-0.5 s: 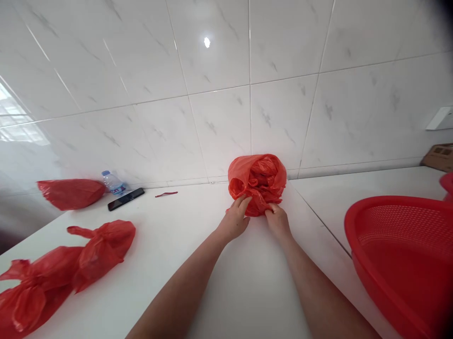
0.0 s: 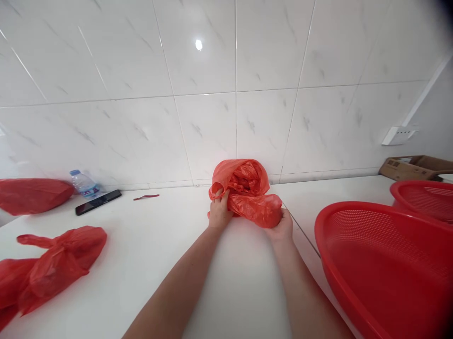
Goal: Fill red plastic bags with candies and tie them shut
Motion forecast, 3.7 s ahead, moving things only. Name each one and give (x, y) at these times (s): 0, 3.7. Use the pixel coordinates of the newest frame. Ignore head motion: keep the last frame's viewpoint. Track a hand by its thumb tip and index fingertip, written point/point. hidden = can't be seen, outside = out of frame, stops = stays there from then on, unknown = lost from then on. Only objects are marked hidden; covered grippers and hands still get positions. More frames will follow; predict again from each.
red plastic bag: (253, 208) (247, 267)
left hand: (232, 209)/(231, 190) (207, 256)/(203, 244)

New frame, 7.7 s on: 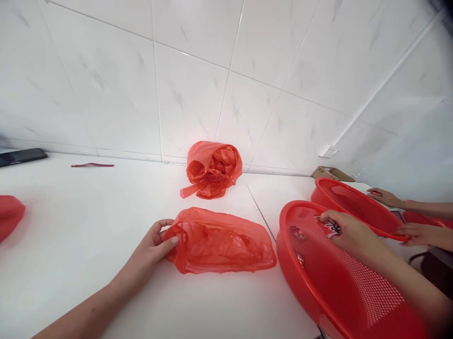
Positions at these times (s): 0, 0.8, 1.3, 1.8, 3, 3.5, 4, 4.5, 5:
red plastic bag: (221, 243) (218, 234) (220, 234) (221, 235) (218, 228) (221, 227) (218, 228) (223, 227) (225, 222)
red plastic colander basket: (347, 278) (347, 278) (347, 278) (347, 278) (347, 278) (357, 264) (320, 223) stops
handful of red wrapped candies: (331, 227) (220, 224) (220, 224) (220, 224) (220, 224) (220, 224) (220, 224) (213, 224) (205, 224)
handful of red wrapped candies: (299, 243) (299, 243) (301, 233) (302, 227) (227, 226) (227, 226) (227, 226) (221, 224) (214, 221)
left hand: (181, 234)/(179, 225) (182, 240)/(184, 225) (184, 239)/(185, 221) (186, 237)/(186, 222) (186, 238)/(183, 222) (184, 239)/(184, 225) (182, 236)/(178, 212) (173, 177)/(169, 164) (189, 232)/(172, 195)
right hand: (332, 237)/(319, 227) (259, 218)/(256, 220) unknown

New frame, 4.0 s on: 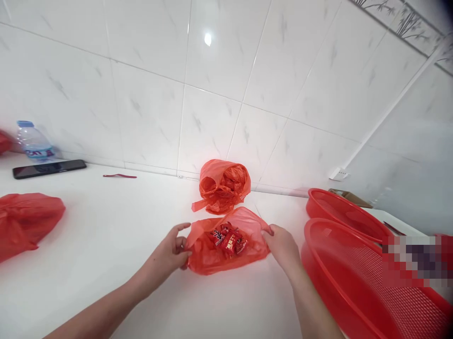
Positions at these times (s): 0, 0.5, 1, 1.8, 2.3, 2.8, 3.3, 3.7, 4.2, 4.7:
red plastic bag: (226, 242) (234, 241) (236, 237) (234, 243) (226, 254) (237, 252) (239, 259) (239, 257) (235, 257) (240, 255)
handful of red wrapped candies: (234, 243) (229, 239) (223, 235) hidden hidden hidden hidden hidden hidden hidden
left hand: (194, 246)/(190, 222) (195, 189)/(191, 179) (201, 242)/(187, 206) (210, 217)/(209, 233) (223, 249)/(217, 252) (228, 230)/(228, 240) (222, 250)/(232, 231) (219, 237)/(223, 244) (221, 238)/(219, 245) (221, 244)/(223, 250)
right hand: (265, 227)/(269, 226) (277, 203)/(274, 207) (267, 233)/(255, 212) (266, 215)/(243, 222) (215, 261)/(211, 236) (239, 223)/(231, 224) (235, 226)/(235, 244) (236, 230)/(232, 248) (232, 243)/(229, 227) (235, 238)/(227, 230)

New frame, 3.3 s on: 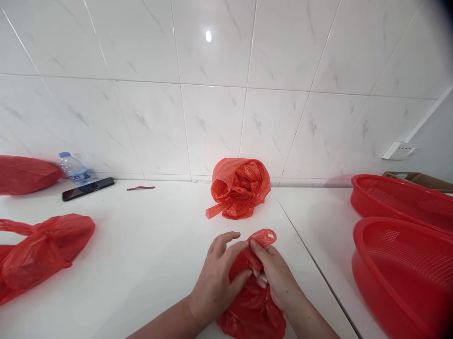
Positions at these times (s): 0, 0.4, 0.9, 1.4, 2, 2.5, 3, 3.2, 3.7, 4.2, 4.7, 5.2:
red plastic bag: (251, 301) (251, 301) (245, 296) (253, 297) (267, 280) (236, 280) (4, 242) outside (95, 238) stops
red plastic bag: hidden hidden hidden hidden hidden hidden hidden hidden (238, 208) (240, 217) (263, 268) (267, 255)
left hand: (239, 268)/(248, 245) (234, 253)/(238, 262) (237, 253)/(234, 263) (237, 261)/(240, 269) (278, 333)/outside (250, 300)/(258, 285) (13, 254)/(33, 227) (31, 259)/(14, 248) (183, 238)/(189, 220) (245, 202)/(247, 194) (244, 204)/(241, 199) (240, 234)/(242, 220)
right hand: (251, 238)/(254, 260) (254, 243)/(250, 267) (251, 260)/(245, 238) (253, 255)/(243, 244) (275, 236)/(268, 235) (270, 235)/(269, 234) unknown

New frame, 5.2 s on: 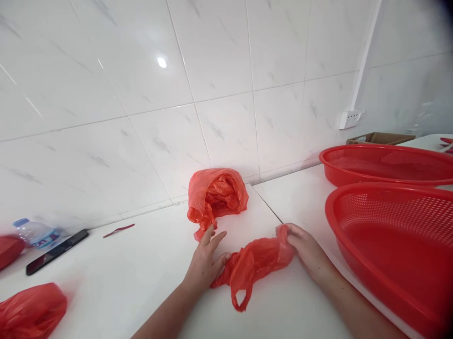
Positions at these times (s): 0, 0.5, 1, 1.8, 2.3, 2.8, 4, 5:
red plastic bag: (253, 262) (249, 268) (259, 260) (246, 245) (250, 247) (253, 262) (238, 256) (246, 291)
left hand: (225, 249)/(225, 232) (226, 272)/(230, 245) (227, 268)/(228, 279) (206, 242)/(211, 244) (196, 245)/(192, 237) (222, 259)/(226, 266) unknown
right hand: (286, 237)/(280, 231) (272, 262)/(259, 241) (269, 249)/(273, 255) (280, 236)/(279, 234) (283, 232)/(281, 234) (274, 238)/(275, 246) (261, 286)/(250, 247) (260, 293)/(254, 249)

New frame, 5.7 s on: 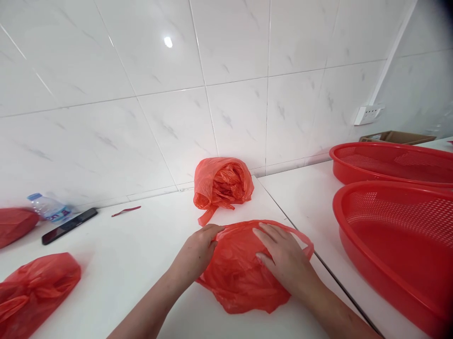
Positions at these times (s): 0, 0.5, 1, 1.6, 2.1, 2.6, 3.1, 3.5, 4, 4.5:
red plastic bag: (244, 267) (240, 269) (240, 267) (241, 262) (239, 270) (243, 264) (249, 261) (245, 264) (246, 258) (247, 258)
left hand: (214, 240)/(231, 229) (205, 273)/(196, 241) (198, 261)/(194, 241) (197, 252)/(197, 242) (197, 264)/(202, 251) (201, 268)/(204, 253) (204, 271)/(206, 257) (202, 276)/(206, 260) (203, 267)/(205, 253) (204, 266)/(206, 253)
right hand: (264, 248)/(255, 231) (259, 252)/(252, 241) (270, 241)/(263, 239) (263, 250)/(256, 247) (269, 241)/(264, 233) (253, 257)/(250, 246) (253, 250)/(253, 244) stops

